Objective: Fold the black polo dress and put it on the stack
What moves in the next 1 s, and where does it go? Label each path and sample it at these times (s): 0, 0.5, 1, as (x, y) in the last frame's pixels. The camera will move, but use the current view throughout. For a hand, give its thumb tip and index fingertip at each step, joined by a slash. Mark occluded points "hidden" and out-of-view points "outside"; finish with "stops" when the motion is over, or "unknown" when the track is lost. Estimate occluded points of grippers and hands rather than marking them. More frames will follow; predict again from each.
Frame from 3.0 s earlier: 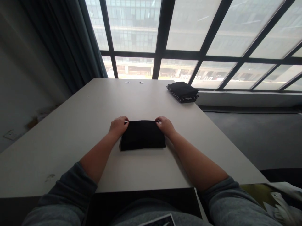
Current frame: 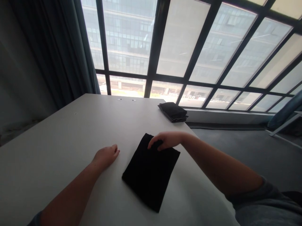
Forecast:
folded black polo dress: (151, 171) (165, 92) hidden
right hand: (159, 151)/(148, 147) (174, 92)/(176, 88) unknown

